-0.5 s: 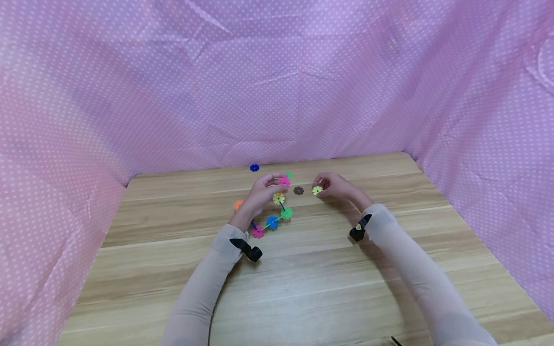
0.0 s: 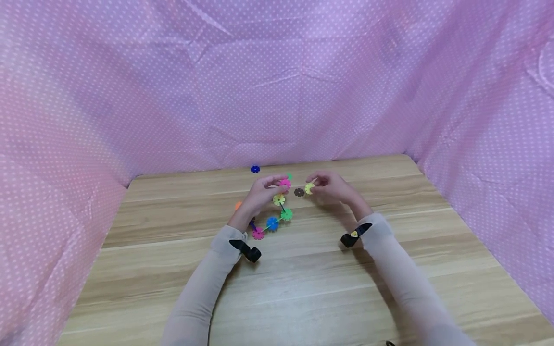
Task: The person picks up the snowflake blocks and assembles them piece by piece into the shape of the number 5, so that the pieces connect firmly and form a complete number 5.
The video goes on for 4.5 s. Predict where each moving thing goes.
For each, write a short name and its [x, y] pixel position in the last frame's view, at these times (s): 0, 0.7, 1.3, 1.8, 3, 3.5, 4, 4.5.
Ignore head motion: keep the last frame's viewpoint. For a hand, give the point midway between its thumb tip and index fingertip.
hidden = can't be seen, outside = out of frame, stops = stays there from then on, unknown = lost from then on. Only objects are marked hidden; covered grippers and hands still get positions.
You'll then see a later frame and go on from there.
yellow snowflake block: [309, 188] [295, 182] stops
right hand: [308, 187] [295, 183] stops

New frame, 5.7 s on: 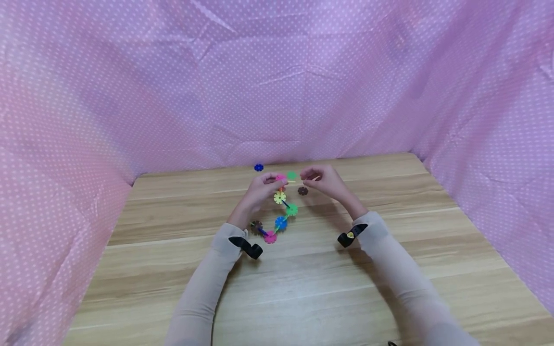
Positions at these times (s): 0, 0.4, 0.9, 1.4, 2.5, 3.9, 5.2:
brown snowflake block: [302, 191] [302, 191] [303, 191] [304, 191] [298, 180] [297, 181] [285, 177]
right hand: [301, 180] [303, 187] [301, 192] [303, 193] [297, 178] [297, 178] [296, 172]

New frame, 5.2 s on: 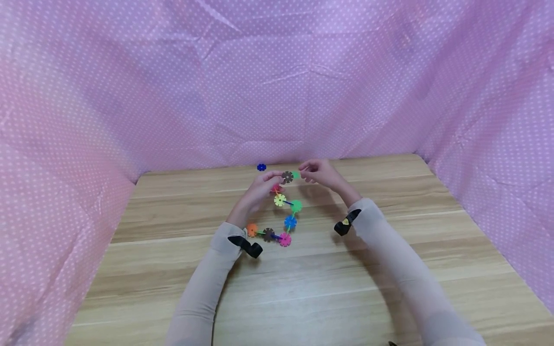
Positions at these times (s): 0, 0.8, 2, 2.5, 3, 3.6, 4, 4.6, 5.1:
brown snowflake block: [287, 177] [287, 177] [286, 177] [287, 177] [284, 177] [283, 176] [281, 178] [279, 175] [274, 175]
green snowflake block: [296, 175] [296, 175] [299, 179] [297, 174] [295, 176] [292, 176] [289, 179] [287, 176] [282, 177]
right hand: [299, 172] [294, 178] [299, 178] [298, 174] [297, 178] [293, 177] [290, 179] [287, 177] [280, 178]

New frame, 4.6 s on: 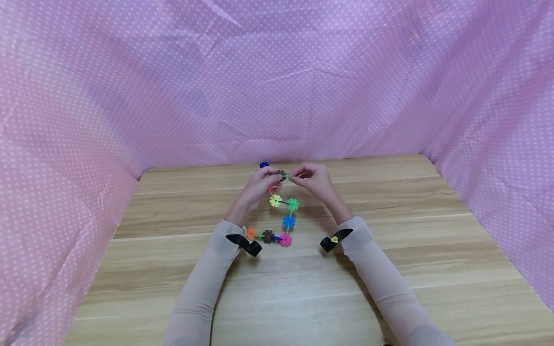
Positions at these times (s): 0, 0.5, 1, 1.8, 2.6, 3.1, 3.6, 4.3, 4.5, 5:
multicolored snowflake block assembly: [275, 201] [272, 202] [250, 198] [245, 198] [248, 200] stops
brown snowflake block: [281, 175] [276, 174] [253, 170] [249, 170] [250, 171] stops
green snowflake block: [289, 176] [284, 176] [261, 174] [258, 174] [260, 174] stops
left hand: [279, 176] [277, 175] [256, 171] [252, 172] [252, 173] [253, 173] [253, 173] [254, 174] stops
right hand: [290, 177] [283, 178] [273, 175] [269, 180] [271, 184] [275, 180] [275, 173] [272, 171] stops

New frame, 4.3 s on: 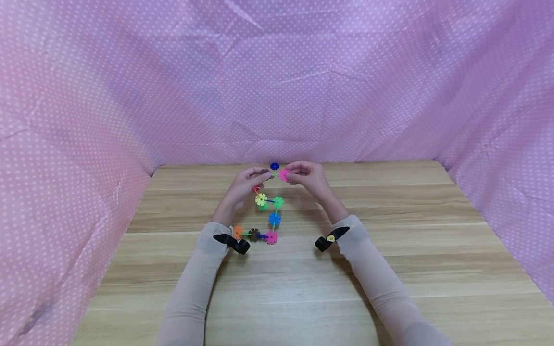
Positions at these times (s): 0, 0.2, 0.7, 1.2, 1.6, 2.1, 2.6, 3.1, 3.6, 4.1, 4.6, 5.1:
multicolored snowflake block assembly: [261, 200] [261, 199] [263, 200] [266, 203] [265, 202] [261, 200] [249, 199] [245, 198] [245, 198] [245, 199] [244, 200] [249, 200]
brown snowflake block: [265, 172] [265, 172] [266, 172] [267, 175] [265, 174] [260, 171] [249, 170] hidden hidden hidden hidden hidden
pink snowflake block: [285, 175] [285, 175] [284, 175] [284, 177] [281, 176] [279, 173] [268, 172] [262, 170] stops
green snowflake block: [264, 208] [264, 208] [264, 208] [264, 208] [264, 208] [264, 208] [264, 208] [264, 208] [263, 206] [265, 205] [271, 202] [275, 189]
left hand: [267, 174] [267, 174] [270, 175] [273, 178] [272, 178] [268, 173] [256, 172] [250, 171] [249, 170] [249, 171] [252, 170] [255, 170]
right hand: [285, 172] [284, 173] [283, 173] [283, 174] [282, 173] [281, 169] [268, 194] [268, 208] [265, 211] [267, 207] [268, 206] [274, 188]

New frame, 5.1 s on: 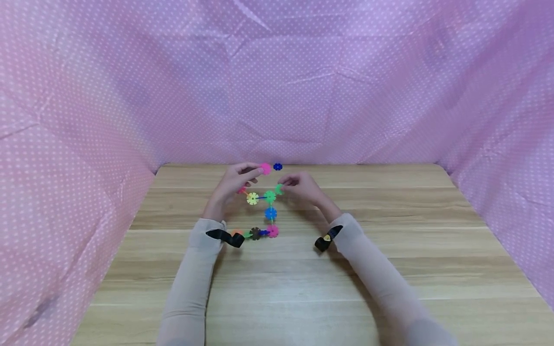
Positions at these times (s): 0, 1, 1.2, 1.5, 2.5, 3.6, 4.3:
multicolored snowflake block assembly: [253, 199] [270, 208] [272, 209] [275, 210] [279, 209] [263, 208] [262, 207]
yellow snowflake block: hidden [258, 196] [258, 197] [261, 198] [263, 199] [248, 197] [247, 197]
brown snowflake block: hidden [264, 188] [265, 188] [267, 188] [265, 190] [250, 188] [249, 188]
pink snowflake block: [265, 169] [274, 175] [274, 176] [276, 177] [274, 175] [261, 173] [260, 173]
green snowflake block: [279, 188] [284, 177] [283, 178] [284, 179] [283, 176] [271, 176] [270, 175]
left hand: [259, 169] [272, 176] [273, 177] [273, 177] [276, 177] [264, 176] [262, 176]
right hand: [278, 187] [285, 179] [284, 179] [285, 179] [283, 176] [279, 168] [276, 171]

